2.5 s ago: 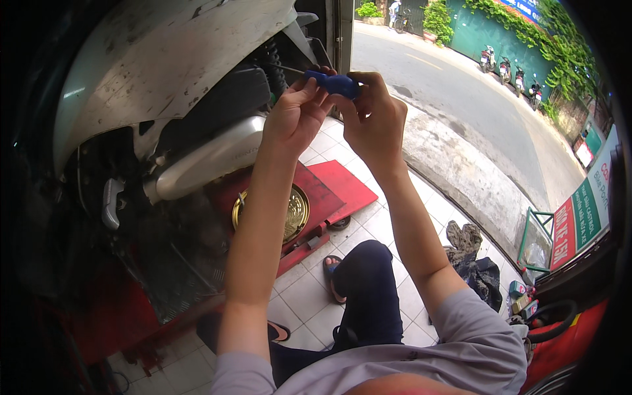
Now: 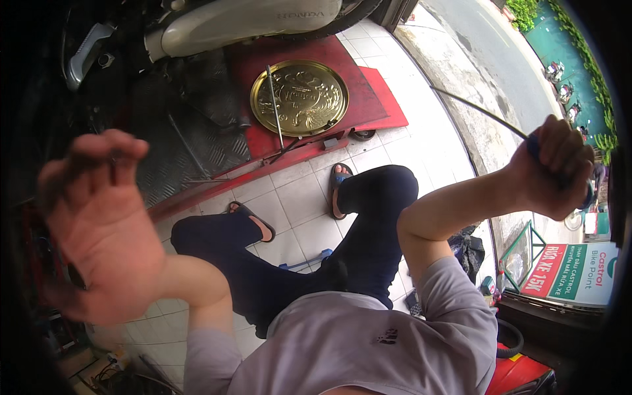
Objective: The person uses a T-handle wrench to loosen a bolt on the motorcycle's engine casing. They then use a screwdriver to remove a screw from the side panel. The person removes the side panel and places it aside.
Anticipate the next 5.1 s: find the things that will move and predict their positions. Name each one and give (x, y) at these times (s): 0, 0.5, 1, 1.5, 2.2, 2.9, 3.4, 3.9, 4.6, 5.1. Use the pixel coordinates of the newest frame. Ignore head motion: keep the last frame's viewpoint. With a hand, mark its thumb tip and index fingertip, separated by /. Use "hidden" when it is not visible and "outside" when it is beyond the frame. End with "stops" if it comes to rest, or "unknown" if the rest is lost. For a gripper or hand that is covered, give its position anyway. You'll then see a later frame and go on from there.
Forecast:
long blue-handled screwdriver: (523, 137) (402, 98) (397, 99) (347, 89) (322, 86) (322, 88) (309, 94) (317, 93) (318, 98) (348, 103)
small dark screw: hidden hidden (310, 129) (241, 93) (226, 96) (227, 101) (219, 99) (230, 100) (229, 101) (256, 113)
left hand: (47, 299)/(60, 139) (294, 127)/(301, 121) (307, 133)/(312, 126) (241, 96)/(243, 91) (227, 98)/(227, 93) (228, 103)/(227, 98) (214, 104)/(215, 99) (224, 105)/(225, 101) (227, 106)/(228, 105) (261, 115)/(264, 112)
right hand: (587, 171)/(570, 177) (446, 94)/(425, 95) (444, 92)/(422, 93) (395, 75)/(372, 81) (367, 70)/(346, 77) (359, 76)/(348, 78) (343, 86)/(336, 92) (366, 79)/(349, 85) (361, 90)/(354, 90) (390, 90)/(383, 92)

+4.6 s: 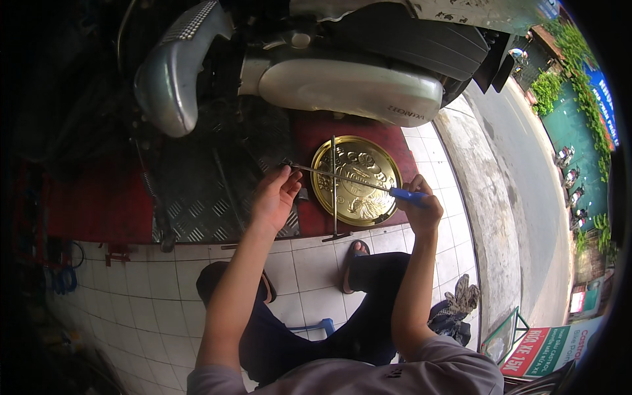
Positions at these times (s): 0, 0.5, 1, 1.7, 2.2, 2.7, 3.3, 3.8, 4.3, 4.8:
long blue-handled screwdriver: (379, 189) (403, 199) (382, 198) (365, 228) (369, 225) (468, 210) (481, 192) (482, 175) (480, 167) (508, 159)
small dark screw: (289, 164) (313, 185) (297, 160) (302, 163) (304, 154) hidden hidden hidden hidden hidden
left hand: (286, 169)/(287, 168) (318, 189)/(322, 187) (292, 162)/(295, 161) (294, 165)/(300, 164) (293, 167)/(300, 162) (295, 170)/(302, 166) (385, 143)/(382, 116) (450, 67)/(425, 21) (457, 52)/(442, 23) (473, 47)/(445, 23)
right hand: (424, 194)/(414, 190) (445, 197)/(436, 196) (416, 210)/(413, 209) (390, 253)/(392, 248) (393, 253)/(395, 246) (466, 260)/(471, 253) (480, 237)/(483, 239) (484, 215)/(485, 217) (479, 205)/(485, 206) (501, 197)/(513, 197)

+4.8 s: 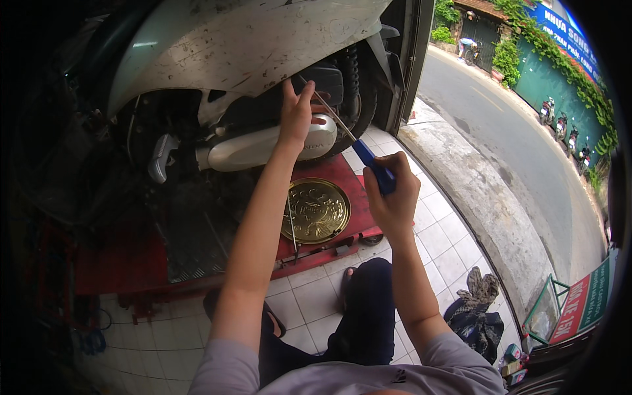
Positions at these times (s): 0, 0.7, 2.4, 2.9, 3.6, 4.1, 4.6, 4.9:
long blue-handled screwdriver: (355, 141) (351, 130) (358, 118) (355, 117) (354, 125) (346, 117) (323, 129) (313, 127)
left hand: (313, 83)/(301, 74) (317, 73)/(301, 78) (317, 70)/(309, 86) (314, 70)/(302, 78) (317, 69)/(297, 79) (314, 92)/(310, 86) (310, 121)/(327, 125) (300, 127)/(321, 122)
right hand: (367, 170)/(380, 165) (360, 153)/(372, 146) (371, 144)/(380, 136) (371, 140)/(378, 130) (367, 150)/(374, 142) (358, 130)/(362, 122) (329, 172)/(348, 149) (322, 169)/(351, 160)

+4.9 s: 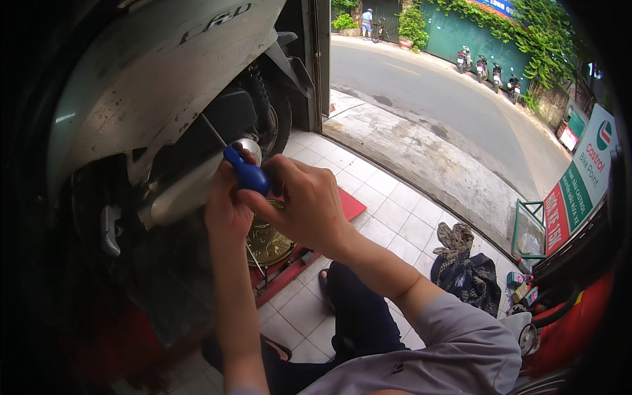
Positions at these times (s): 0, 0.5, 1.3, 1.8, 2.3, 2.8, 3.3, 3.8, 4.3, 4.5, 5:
long blue-handled screwdriver: (233, 156) (245, 152) (249, 147) (251, 138) (254, 145) (252, 148) (254, 146) (262, 140) (256, 142) (255, 139) (255, 134)
left hand: (222, 160)/(241, 148) (228, 153)/(246, 145) (231, 140)/(251, 134) (241, 140)/(256, 132) (241, 142)/(251, 141) (238, 145)/(253, 139) (248, 143)/(262, 137) (252, 138)/(265, 133) (243, 130)/(259, 129) (241, 131)/(258, 127) (249, 137)/(257, 131)
right hand: (253, 194)/(276, 176) (265, 196)/(282, 165) (266, 181)/(276, 145) (274, 169)/(284, 139) (266, 168)/(286, 144) (264, 171)/(280, 150) (268, 172)/(285, 155) (280, 158)/(292, 154) (278, 160)/(295, 156) (273, 162)/(293, 156) (278, 162)/(291, 145)

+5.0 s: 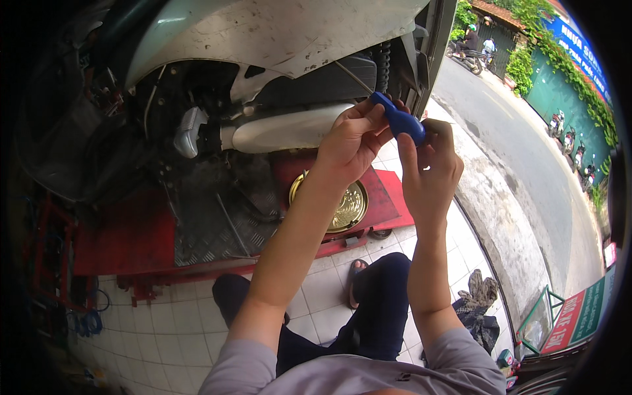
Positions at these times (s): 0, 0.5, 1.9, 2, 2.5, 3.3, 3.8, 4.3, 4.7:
long blue-handled screwdriver: (385, 105) (381, 109) (377, 129) (378, 126) (393, 115) (382, 121) (373, 124) (378, 103) (377, 103)
left hand: (377, 104)/(385, 103) (377, 103)/(386, 102) (339, 90)/(326, 64) (340, 87)/(328, 67) (341, 91)/(331, 71) (339, 90)/(330, 70) (337, 87)/(330, 71) (361, 103)/(343, 81) (371, 99)/(389, 96)
right hand: (398, 139)/(416, 130) (401, 137)/(413, 138) (384, 160)/(397, 140) (386, 156)/(398, 134) (408, 148)/(406, 125) (397, 157)/(390, 134) (388, 160)/(378, 137) (385, 127)/(394, 111) (381, 131)/(404, 106)

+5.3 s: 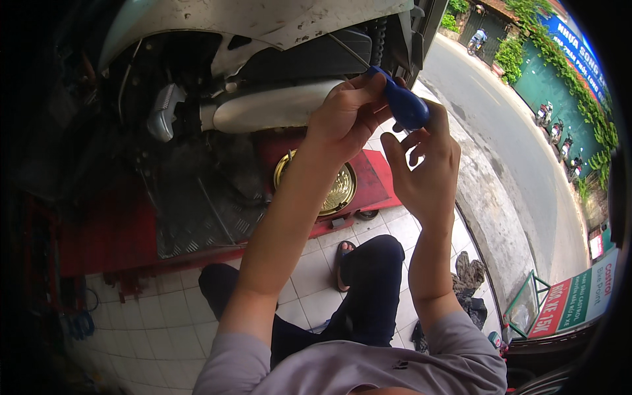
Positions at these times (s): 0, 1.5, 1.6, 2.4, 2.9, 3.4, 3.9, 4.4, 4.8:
long blue-handled screwdriver: (385, 84) (381, 89) (380, 88) (420, 139) (414, 176) (388, 173) (370, 167) stops
small dark screw: (341, 205) (341, 205) (341, 205) (341, 205) (342, 204) (314, 178) (296, 170) (290, 170) (291, 172)
left hand: (371, 72)/(389, 77) (360, 70)/(378, 81) (359, 70)/(378, 81) (332, 170)/(336, 166) (336, 206)/(344, 203) (310, 181)/(311, 179) (297, 173)/(301, 172) (288, 169)/(295, 172) (290, 172)/(294, 174)
right hand: (387, 132)/(419, 100) (385, 124)/(406, 110) (384, 129)/(403, 105) (427, 152)/(435, 142) (445, 170)/(436, 175) (424, 159)/(416, 164) (409, 152)/(399, 156) stops

